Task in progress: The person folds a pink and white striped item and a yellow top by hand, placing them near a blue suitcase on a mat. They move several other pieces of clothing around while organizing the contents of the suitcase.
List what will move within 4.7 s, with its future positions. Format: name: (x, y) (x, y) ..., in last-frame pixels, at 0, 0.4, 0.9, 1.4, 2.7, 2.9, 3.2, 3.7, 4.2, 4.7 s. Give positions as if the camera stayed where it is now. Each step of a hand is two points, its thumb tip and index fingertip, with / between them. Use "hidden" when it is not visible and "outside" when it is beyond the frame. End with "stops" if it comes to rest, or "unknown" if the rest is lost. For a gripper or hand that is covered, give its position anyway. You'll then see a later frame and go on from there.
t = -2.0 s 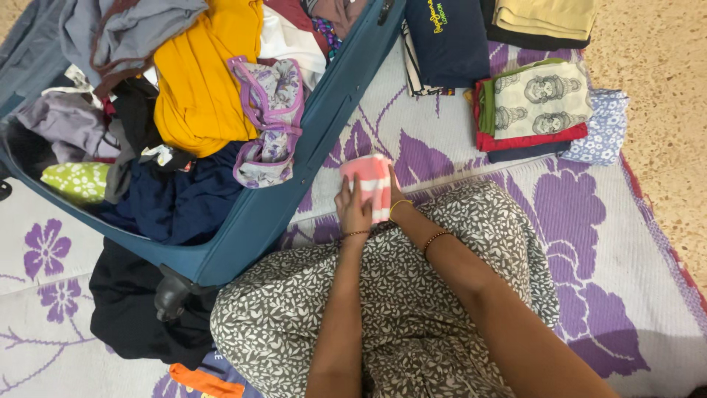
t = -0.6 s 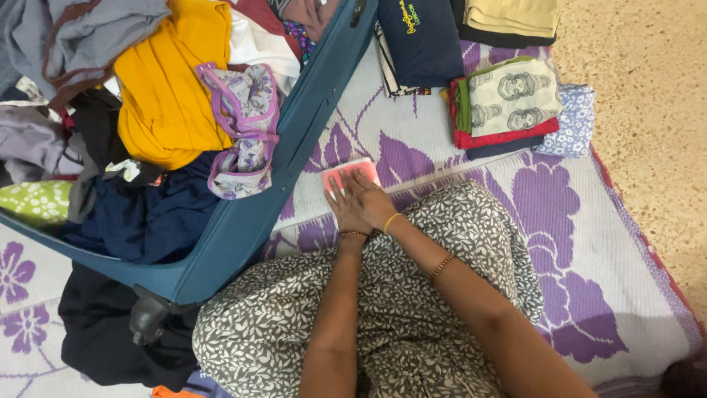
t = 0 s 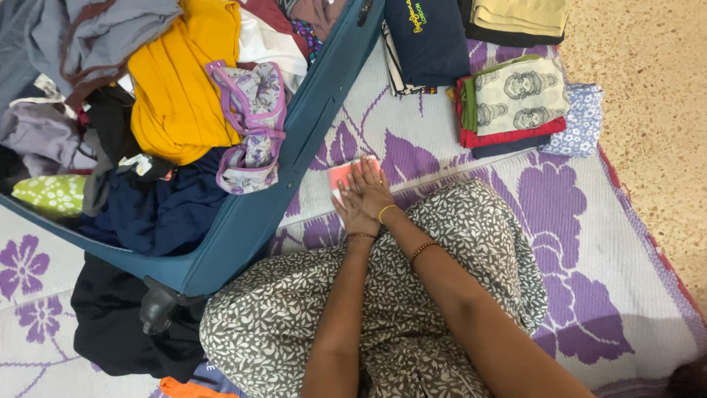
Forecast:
pink and white striped cloth: (356, 186) (355, 190) (354, 198) (356, 202) (349, 198) (349, 198) (356, 209) (366, 216) (364, 216) (359, 211)
left hand: (380, 202)/(353, 178) (364, 207)/(339, 191) (349, 198)/(336, 201) (315, 195)/(322, 192) (331, 201)/(318, 189) (333, 202)/(318, 191) (342, 204)/(327, 192) (357, 211)/(342, 195) (355, 210)/(339, 196) (347, 206)/(331, 194)
right hand: (345, 193)/(355, 162) (346, 189)/(356, 159) (344, 206)/(351, 175) (360, 218)/(356, 186) (377, 177)/(374, 170) (375, 180)/(381, 169) (362, 200)/(363, 184) (362, 199)/(365, 189) (380, 183)/(380, 183) (374, 190)/(373, 180)

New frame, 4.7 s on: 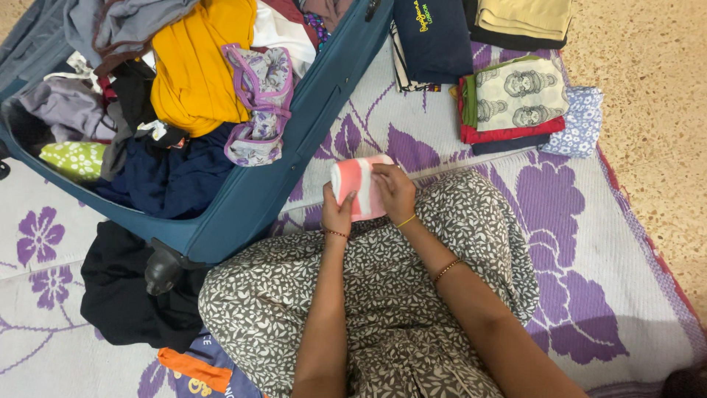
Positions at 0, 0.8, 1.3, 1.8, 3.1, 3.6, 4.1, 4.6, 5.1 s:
pink and white striped cloth: (362, 187) (363, 192) (348, 178) (359, 160) (411, 4) (405, 15) stops
mustard yellow top: (202, 69) (202, 69) (202, 69) (202, 69) (202, 69) (202, 69) (202, 69) (192, 56) (194, 63)
left hand: (353, 192)/(338, 181) (359, 195)/(342, 182) (340, 187)/(324, 179) (375, 202)/(368, 174) (384, 224)/(347, 190) (364, 202)/(349, 185) (195, 126)/(155, 99) (199, 120)/(172, 103) (199, 121)/(182, 108)
right hand: (379, 176)/(378, 166) (382, 172)/(383, 172) (410, 166)/(409, 154) (378, 169)/(370, 163) (415, 82)/(411, 61) (365, 178)/(357, 165) (362, 178)/(355, 166) (332, 182)/(328, 149) (266, 161)/(247, 136)

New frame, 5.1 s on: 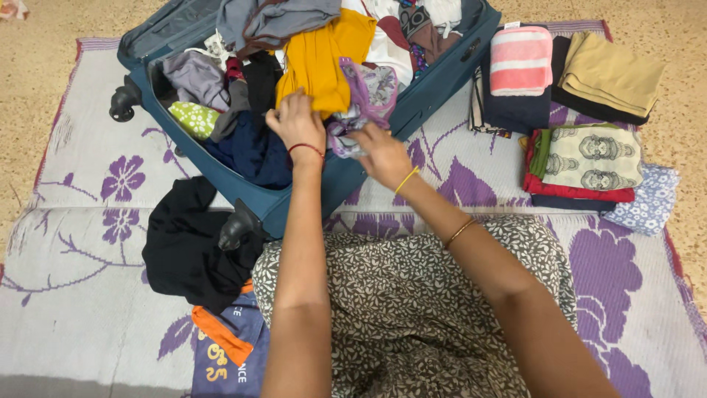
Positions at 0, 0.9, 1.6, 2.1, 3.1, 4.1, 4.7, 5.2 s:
mustard yellow top: (320, 66) (260, 179) (382, 233) (393, 202) (429, 198) (423, 194) (430, 192) (439, 197)
purple-trimmed floral garment: (366, 105) (407, 86) (388, 52) (403, 60) stops
left hand: (313, 111)/(305, 97) (206, 247)/(208, 204) (345, 213)/(355, 199) (379, 209)/(374, 190) (380, 204)/(379, 196) (377, 200)/(363, 187) (389, 210)/(387, 190) (405, 222)/(393, 202)
right hand: (357, 156)/(351, 131) (387, 123)/(373, 106) (404, 38)/(398, 2) (419, 223)/(412, 191) (447, 192)/(444, 169) (418, 226)/(412, 217) (399, 227)/(399, 199) (437, 215)/(442, 207)

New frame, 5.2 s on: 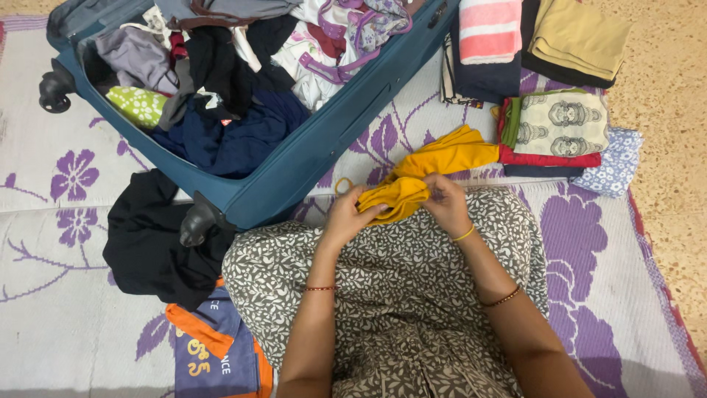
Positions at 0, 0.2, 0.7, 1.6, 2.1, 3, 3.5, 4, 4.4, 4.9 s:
mustard yellow top: (418, 177) (415, 176) (419, 178) (405, 178) (421, 190) (402, 195) (396, 183) (407, 193) (409, 205) (433, 199)
left hand: (384, 207)/(371, 186) (380, 203)/(359, 172) (383, 210)/(370, 189) (357, 198)/(360, 180) (384, 206)/(369, 192) (372, 222)/(377, 204) (373, 197)/(374, 186) (361, 171)/(364, 161) (372, 169)/(371, 161) (411, 194)/(409, 185)
right hand: (417, 196)/(421, 187) (425, 192)/(433, 189) (417, 197)/(432, 197) (394, 216)/(399, 192) (426, 179)/(421, 176) (410, 166)/(415, 152) (416, 225)/(409, 197) (441, 256)/(421, 255) (428, 257)/(419, 246) (417, 207)/(423, 197)

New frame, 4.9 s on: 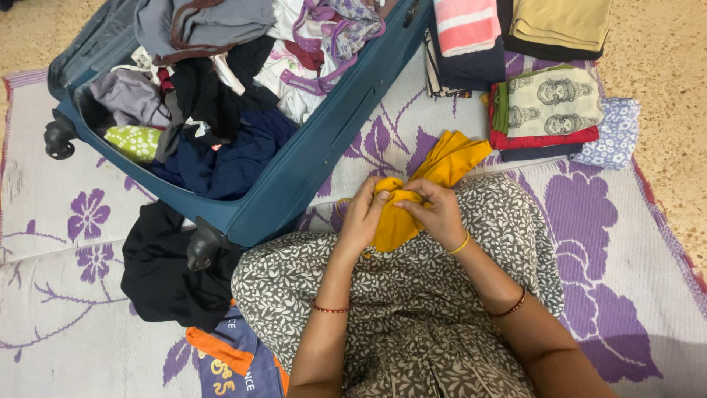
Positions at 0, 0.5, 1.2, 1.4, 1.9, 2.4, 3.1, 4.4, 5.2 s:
mustard yellow top: (413, 193) (418, 185) (368, 177) (333, 176) (321, 165) (304, 179) (287, 183) (378, 183) (343, 206)
left hand: (389, 192)/(388, 183) (396, 196)/(388, 177) (333, 177)/(338, 152) (277, 159)/(279, 140) (202, 163)/(192, 156) (175, 144)/(161, 139) (153, 166)/(131, 166) (394, 216)/(390, 188) (314, 194)/(306, 191)
right hand: (400, 204)/(404, 193) (401, 195)/(411, 163) (402, 186)/(403, 168) (398, 187)/(404, 166) (437, 147)/(443, 124) (371, 232)/(374, 219) (382, 209)/(386, 192) (385, 205)/(385, 199) (387, 231)/(404, 214)

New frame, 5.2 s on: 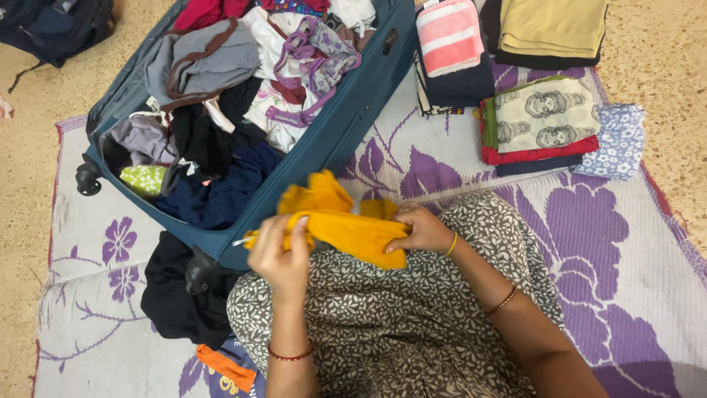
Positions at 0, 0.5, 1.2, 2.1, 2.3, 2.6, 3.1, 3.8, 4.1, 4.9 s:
mustard yellow top: (337, 227) (313, 217) (297, 233) (300, 237) (320, 207) (341, 212) (353, 209) (352, 213) (353, 211) (343, 193)
left hand: (300, 218)/(292, 216) (274, 228)/(268, 222) (249, 253)/(242, 246) (234, 261)/(232, 255) (258, 246)/(253, 242) (298, 230)/(289, 228) (285, 236)/(280, 237) (279, 238)/(275, 238) (278, 238)/(274, 239) (265, 242)/(267, 243)
right hand: (388, 249)/(405, 230) (384, 219)/(384, 213) (370, 229)/(374, 217) (370, 204)/(372, 195) (419, 147)/(410, 138) (414, 178)/(404, 169) (418, 199)/(414, 193) (398, 200)/(403, 201) (409, 193)/(401, 200) (428, 105)/(425, 106)

